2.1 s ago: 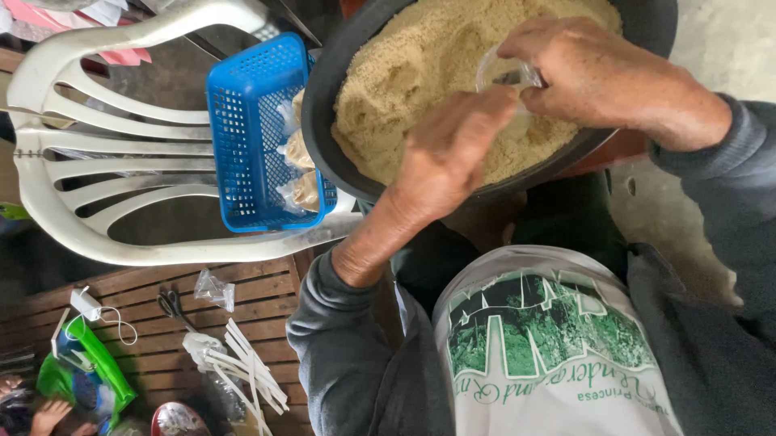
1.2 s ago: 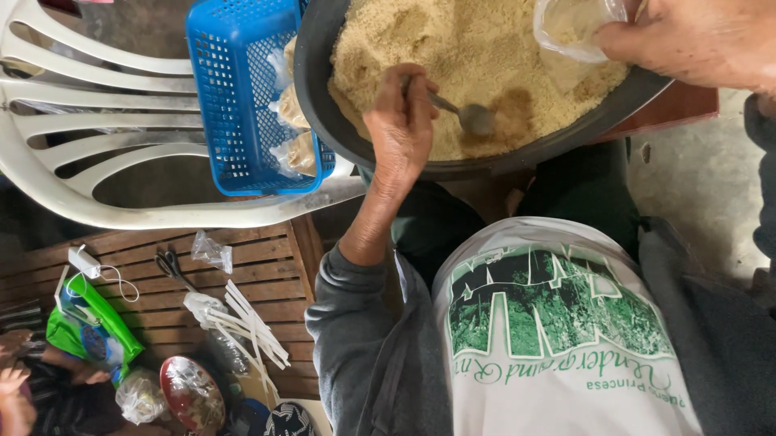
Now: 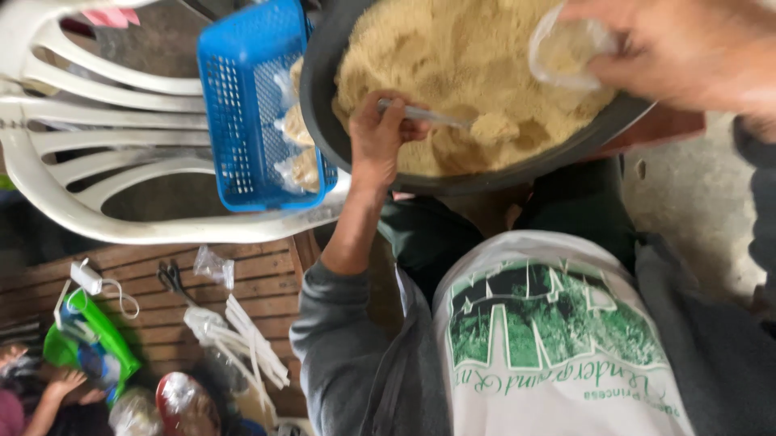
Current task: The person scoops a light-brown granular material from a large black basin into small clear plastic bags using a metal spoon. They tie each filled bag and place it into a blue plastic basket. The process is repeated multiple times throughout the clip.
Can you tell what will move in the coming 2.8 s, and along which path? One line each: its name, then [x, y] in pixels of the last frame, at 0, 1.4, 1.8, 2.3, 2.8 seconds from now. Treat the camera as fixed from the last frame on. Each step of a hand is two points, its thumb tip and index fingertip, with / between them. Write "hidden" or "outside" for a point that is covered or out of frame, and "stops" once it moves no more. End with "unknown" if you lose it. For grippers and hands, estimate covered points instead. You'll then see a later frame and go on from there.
metal spoon: [446, 120] [440, 60] [445, 128] [425, 112] [478, 31]
small clear plastic bag: [570, 50] [545, 50] [549, 58] [549, 48] [534, 58]
left hand: [400, 101]/[405, 105] [359, 71]/[374, 66] [410, 117]/[417, 115] [371, 89]/[377, 89] [430, 19]/outside
right hand: [594, 65]/[562, 27] [562, 70]/[538, 28] [573, 69]/[617, 77] [574, 64]/[538, 20] [558, 63]/[523, 38]

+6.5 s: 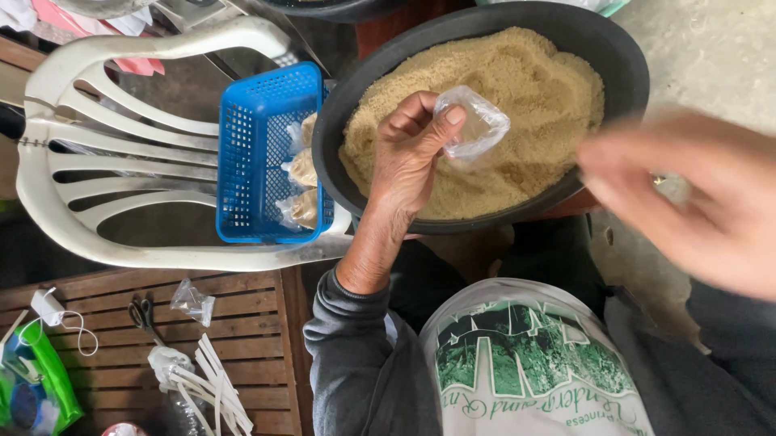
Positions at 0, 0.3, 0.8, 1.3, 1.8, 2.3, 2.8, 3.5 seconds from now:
small clear plastic bag: [472, 127] [485, 125] [477, 119] [487, 94] [480, 79] [486, 99] [471, 84] [487, 100]
left hand: [459, 113]/[452, 120] [477, 104]/[472, 105] [470, 90]/[465, 86] [465, 95]/[473, 76] [469, 91]/[458, 78] [476, 101]/[464, 101] [436, 54]/[423, 82] [497, 151]/[464, 59]
right hand: [602, 185]/[578, 154] [514, 86]/[494, 101] [501, 102]/[497, 116] [500, 86]/[514, 72] [504, 51]/[503, 50] [524, 66]/[531, 82] [510, 57]/[521, 56] [477, 123]/[469, 125]

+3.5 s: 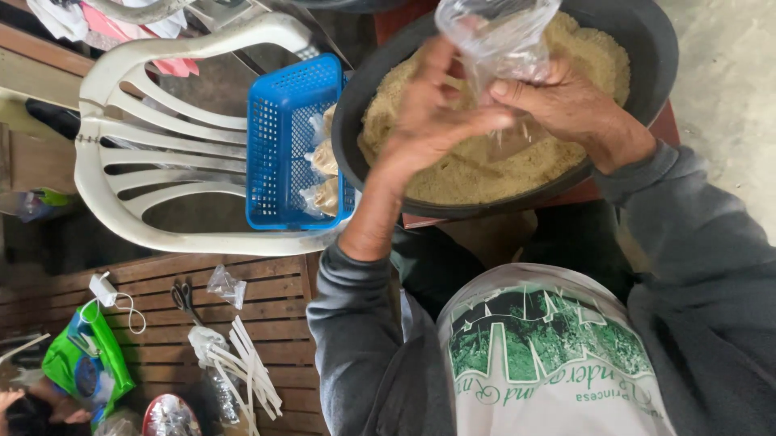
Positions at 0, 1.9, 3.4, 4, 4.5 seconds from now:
small clear plastic bag: [503, 67] [473, 75] [454, 89] [452, 90] [459, 98]
left hand: [512, 118]/[479, 25] [532, 85]/[552, 53] [498, 55]/[526, 89] [504, 124]/[506, 35] [422, 38]/[487, 31]
right hand: [494, 92]/[486, 95] [492, 114]/[479, 115] [468, 156]/[464, 134] [480, 135]/[496, 149] [500, 131]/[509, 141]

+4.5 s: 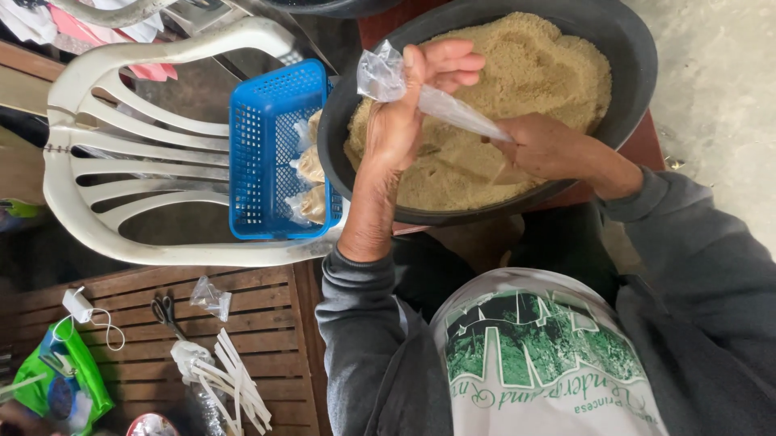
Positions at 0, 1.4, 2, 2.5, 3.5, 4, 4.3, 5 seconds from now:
small clear plastic bag: [446, 109] [457, 110] [443, 124] [431, 116] [437, 89] [457, 110] [443, 118] [470, 141]
left hand: [410, 53]/[473, 45] [458, 85]/[486, 77] [386, 61]/[439, 62] [459, 92]/[494, 112] [518, 109]/[524, 69] [458, 54]/[496, 76] [416, 72]/[455, 86] [387, 124]/[388, 110]
right hand: [487, 141]/[495, 150] [482, 141]/[471, 149] [478, 148]/[497, 181] [469, 158]/[474, 180] [489, 127]/[477, 123] [482, 149]/[476, 137] [492, 142]/[476, 136] [513, 171]/[504, 170]

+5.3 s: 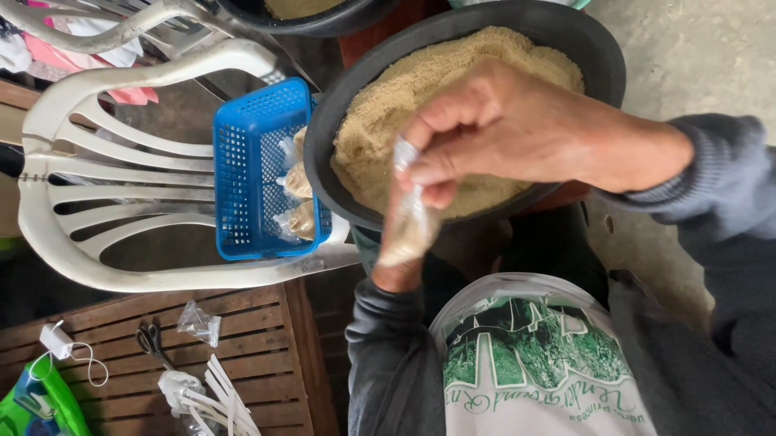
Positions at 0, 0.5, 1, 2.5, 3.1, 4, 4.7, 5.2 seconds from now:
small clear plastic bag: [407, 212] [451, 129] [441, 175] [471, 180] [472, 140] [468, 142] [481, 152] [485, 157]
left hand: [440, 127]/[431, 115] [438, 148]/[456, 161] [409, 131]/[429, 150] [476, 179]/[461, 155] [475, 162]/[459, 133] [474, 159]/[447, 129] [475, 184]/[451, 156] [477, 182]/[457, 157]
right hand: [419, 181]/[407, 180] [452, 84]/[453, 90] [459, 186]/[433, 183] [474, 164]/[460, 169] [473, 115]/[452, 90] [483, 110]/[481, 58] [502, 99]/[506, 44] [481, 130]/[483, 118]

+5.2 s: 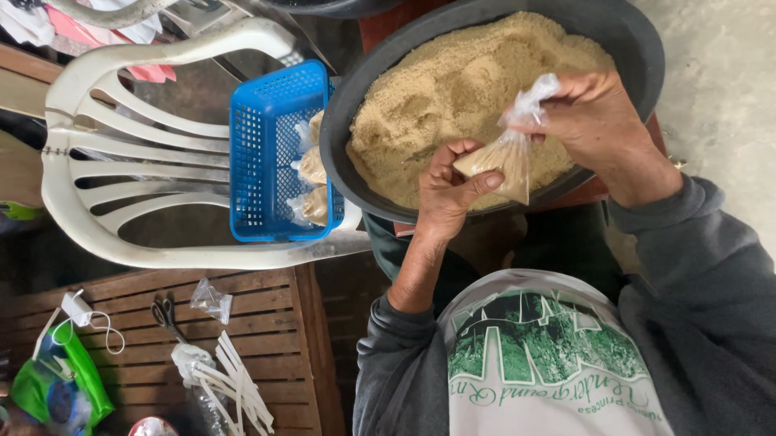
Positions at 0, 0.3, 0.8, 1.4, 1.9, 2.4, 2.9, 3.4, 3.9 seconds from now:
small clear plastic bag: [507, 150] [485, 137] [485, 138] [481, 144] [485, 148] [492, 153] [492, 156] [501, 154] [501, 158]
left hand: [497, 176]/[477, 149] [487, 159]/[460, 141] [476, 174]/[462, 157] [481, 178]/[467, 166] [481, 177]/[469, 171] [488, 175]/[478, 167] [487, 163]/[477, 154] [482, 156]/[449, 122] [491, 162]/[482, 135]
right hand: [505, 122]/[508, 109] [501, 175]/[498, 154] [496, 185]/[499, 166] [486, 185]/[496, 182] [491, 181]/[496, 166] [495, 173]/[505, 166] [504, 162]/[519, 160] [504, 160]/[515, 146] [503, 162]/[513, 145]

